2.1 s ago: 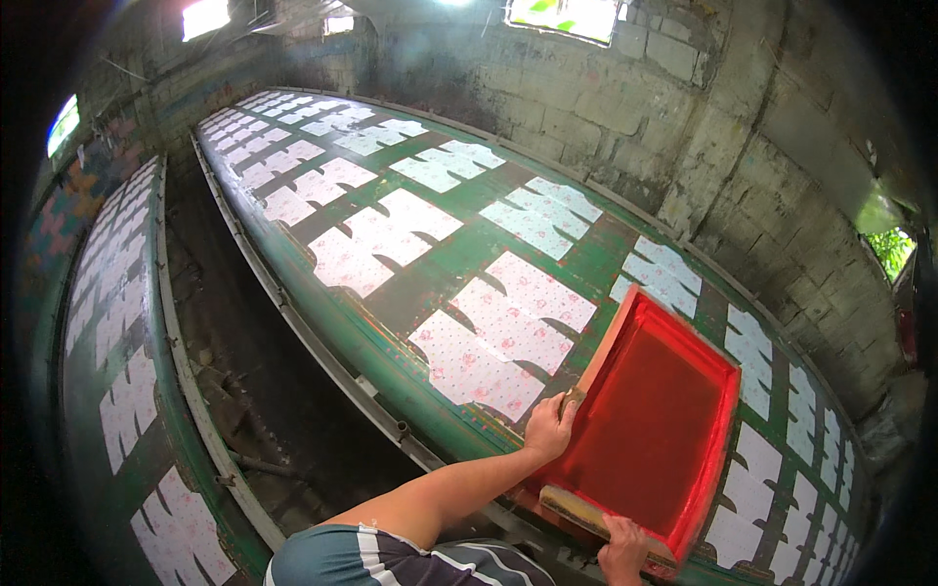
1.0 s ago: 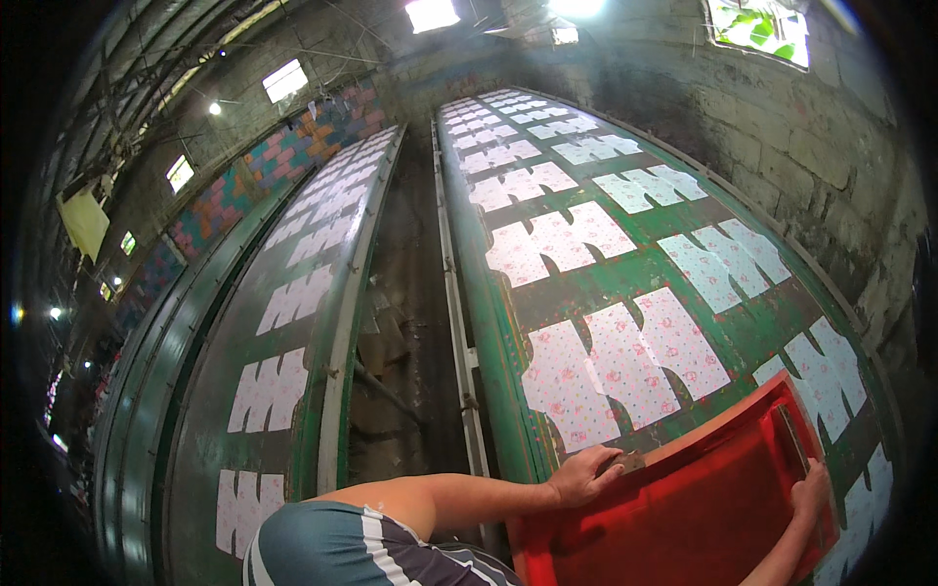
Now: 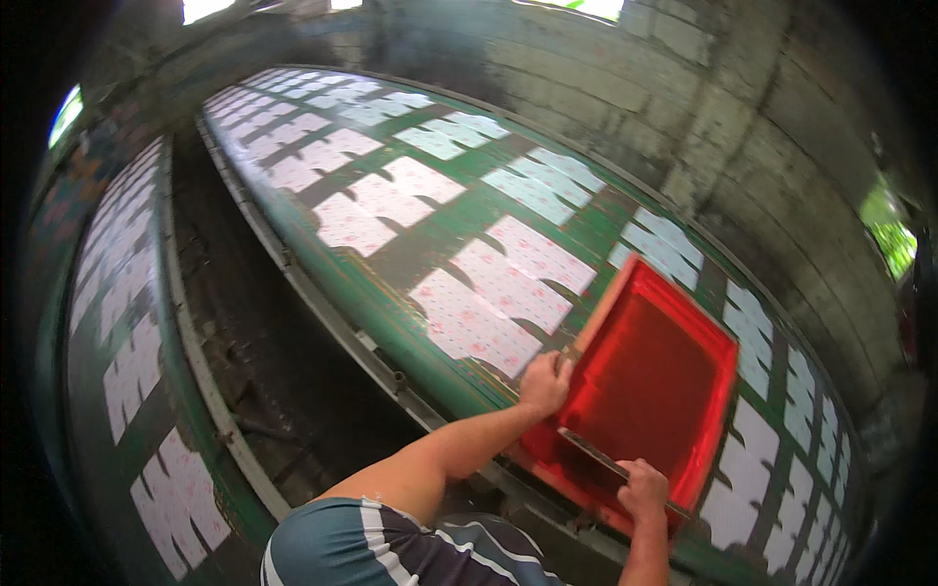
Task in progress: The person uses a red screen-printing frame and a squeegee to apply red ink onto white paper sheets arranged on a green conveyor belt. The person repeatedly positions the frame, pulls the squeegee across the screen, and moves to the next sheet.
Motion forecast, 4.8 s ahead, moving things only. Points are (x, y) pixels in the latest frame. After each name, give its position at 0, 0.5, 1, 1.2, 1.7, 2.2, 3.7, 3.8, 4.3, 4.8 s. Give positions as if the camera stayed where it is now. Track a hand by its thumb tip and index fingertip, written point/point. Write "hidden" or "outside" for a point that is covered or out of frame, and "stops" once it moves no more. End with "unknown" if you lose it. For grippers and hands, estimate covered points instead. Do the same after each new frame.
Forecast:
red screen-printing frame: (645, 393) (644, 402) (648, 407) (646, 404) (663, 409) (721, 442) (738, 486) (741, 485) (744, 482) (735, 478)
wooden squeegee: (623, 472) (599, 495) (576, 492) (573, 495) (588, 501) (663, 536) (717, 554) (713, 559) (720, 539) (752, 438)
left hand: (568, 362)/(557, 352) (557, 369)/(541, 352) (538, 362)/(526, 353) (532, 361)/(520, 353) (539, 365)/(534, 362) (632, 418)/(629, 410) (698, 465)/(684, 451) (699, 465)/(684, 451) (697, 469)/(684, 455) (684, 474)/(675, 462)
right hand: (628, 482)/(618, 465) (570, 516)/(592, 493) (669, 514)/(691, 497) (662, 512)/(686, 493) (687, 512)/(694, 501) (729, 533)/(734, 524) (722, 559)/(715, 549) (720, 564)/(714, 554) (721, 543)/(721, 528) (754, 441)/(750, 429)

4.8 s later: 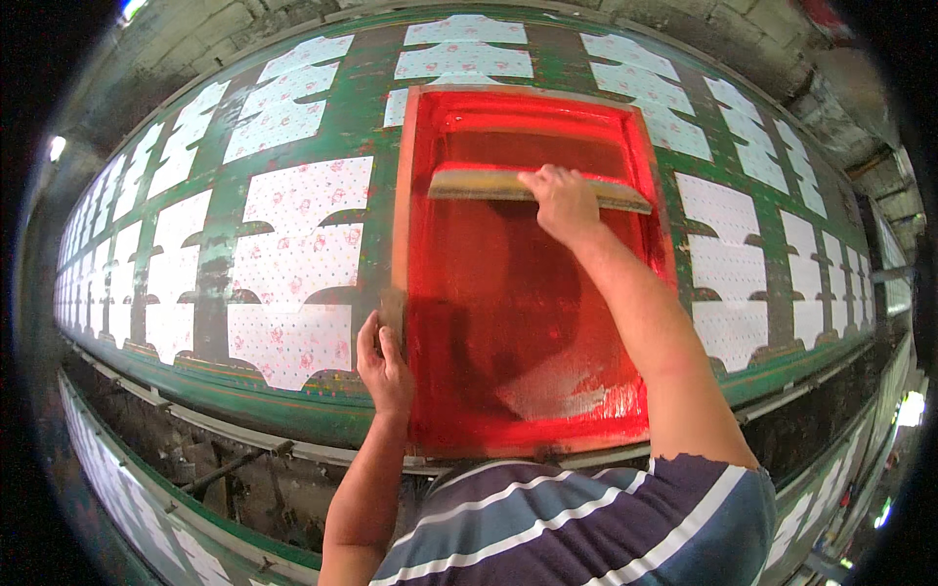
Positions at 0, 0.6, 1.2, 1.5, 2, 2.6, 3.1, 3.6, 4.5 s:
red screen-printing frame: (531, 271) (514, 243) (522, 270) (526, 281) (534, 286) (530, 264) (519, 252) (521, 280) (541, 271)
wooden squeegee: (539, 189) (526, 112) (521, 212) (539, 363) (560, 399) (550, 169) (545, 117) (579, 228) (553, 428)
left hand: (383, 329)/(376, 313) (394, 341)/(374, 324) (380, 338)/(380, 321) (366, 316)/(379, 295) (379, 308)/(387, 291) (373, 336)/(371, 316) (371, 347)/(364, 326) (372, 317)/(378, 302) (402, 300)/(375, 292)
right hand: (546, 192)/(526, 179) (532, 108)/(508, 96) (532, 211)/(501, 217) (551, 366)/(523, 359) (570, 403)/(544, 391) (565, 175)/(540, 160) (543, 123)/(547, 118) (571, 233)/(582, 232) (541, 451)/(557, 417)

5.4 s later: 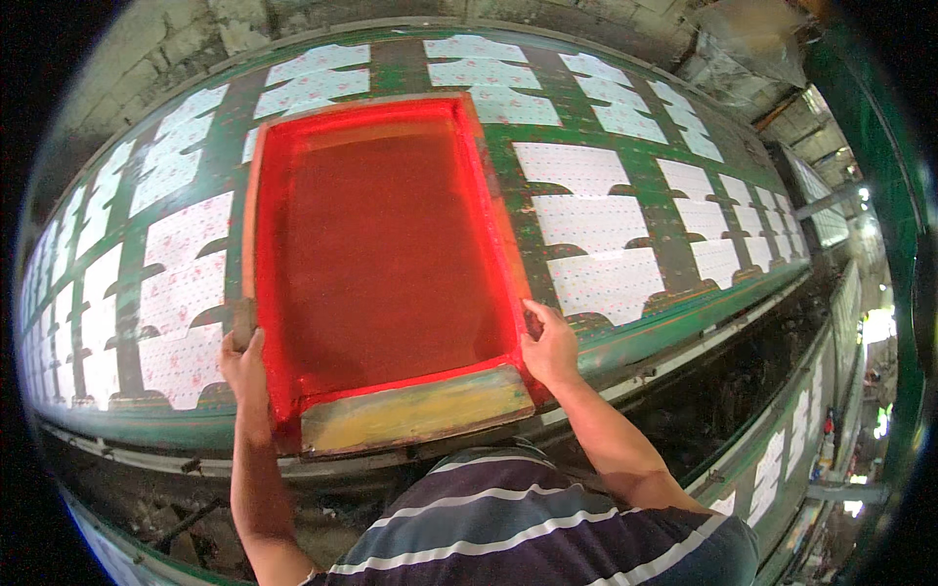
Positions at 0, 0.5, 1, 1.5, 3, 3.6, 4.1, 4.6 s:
red screen-printing frame: (384, 264) (435, 243) (583, 219) (613, 225) (604, 244) (593, 231) (583, 227) (577, 222)
wooden squeegee: (418, 412) (454, 401) (594, 360) (624, 349) (634, 340) (609, 259) (567, 144) (565, 121)
left hand: (257, 330)/(251, 327) (270, 320)/(265, 317) (439, 294)/(429, 291) (507, 285)/(488, 283) outside (491, 283)/(479, 272) (486, 291)/(476, 293) (490, 294)/(483, 302)
right hand: (522, 330)/(527, 301) (564, 313)/(567, 284) (656, 291)/(661, 272) (675, 292)/(678, 269) (647, 341)/(628, 330) (614, 265)/(600, 251) (570, 147)/(556, 140) (571, 126)/(555, 121)

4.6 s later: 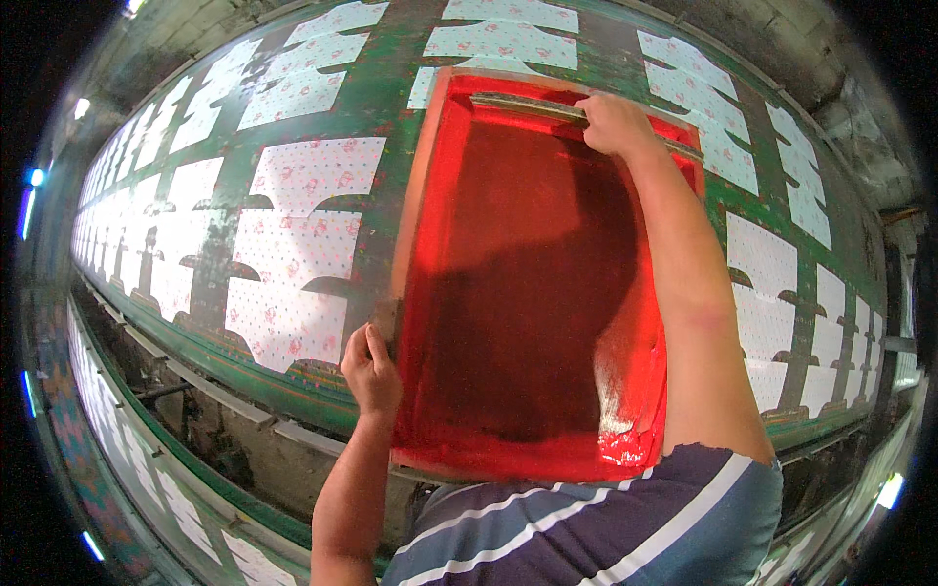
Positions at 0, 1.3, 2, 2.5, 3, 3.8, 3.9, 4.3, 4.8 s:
red screen-printing frame: (539, 271) (556, 296) (557, 293) (574, 303) (681, 295) (737, 312) (743, 318) (748, 328) (746, 343)
wooden squeegee: (589, 119) (528, 458) (518, 444) (526, 459) (646, 448) (714, 448) (718, 448) (733, 442) (733, 452)
left hand: (371, 327)/(375, 329) (408, 301)/(381, 294) (382, 310)/(363, 306) (383, 317)/(374, 317) (528, 325)/(512, 313) (665, 363)/(648, 360) (662, 360)/(642, 358) (673, 352)/(642, 343) (683, 353)/(660, 326)
right hand: (595, 128)/(576, 116) (495, 481)/(516, 450) (649, 415)/(673, 386) (669, 421)/(682, 404) (748, 402)/(757, 391) (784, 407)/(791, 394) (777, 420)/(786, 405) (741, 455)/(740, 442) (739, 457)/(734, 443)

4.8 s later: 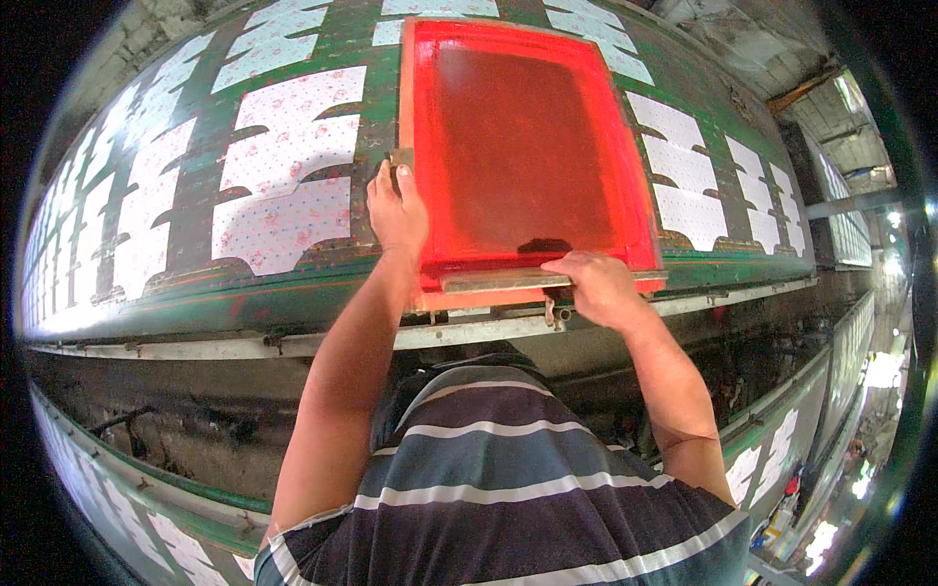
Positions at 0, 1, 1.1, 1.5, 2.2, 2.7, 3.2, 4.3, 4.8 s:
red screen-printing frame: (516, 158) (515, 140) (513, 135) (510, 131) (522, 154) (523, 156) (531, 154) (581, 145) (652, 164)
wooden squeegee: (554, 278) (512, 65) (514, 49) (516, 39) (541, 192) (544, 279) (530, 281) (585, 270) (675, 275)
left hand: (404, 170)/(384, 161) (386, 197)/(375, 187) (386, 198)/(374, 186) (387, 201)/(375, 188) (394, 172)/(382, 166) (413, 176)/(384, 165) (392, 187)/(371, 183) (434, 173)/(425, 168) (599, 190)/(580, 184)
right hand: (568, 285)/(548, 267) (519, 66)/(503, 58) (520, 51)/(501, 44) (524, 44)/(508, 40) (555, 201)/(540, 197) (530, 305)/(539, 265) (631, 248)/(640, 225) (679, 230)/(679, 212) (720, 239)/(724, 228)

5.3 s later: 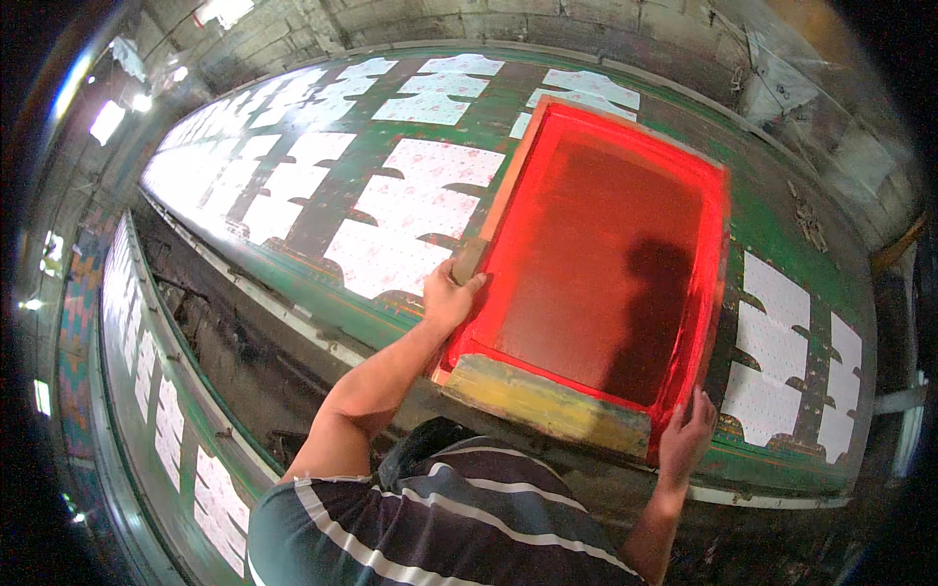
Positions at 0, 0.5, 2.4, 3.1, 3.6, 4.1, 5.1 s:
red screen-printing frame: (598, 271) (601, 274) (595, 261) (589, 289) (589, 289) (608, 292) (609, 284)
wooden squeegee: (545, 409) (476, 397) (631, 148) (525, 356) (453, 518) outside (573, 413)
left hand: (480, 278)/(467, 266) (493, 278)/(474, 269) (460, 283)/(451, 267) (295, 253)/(307, 245) outside unknown
right hand: (676, 410)/(694, 388) (592, 415)/(579, 390) (644, 182)/(635, 178) (607, 349)/(594, 331) (530, 424)/(555, 393) (658, 423)/(669, 399) (682, 413)/(692, 390)

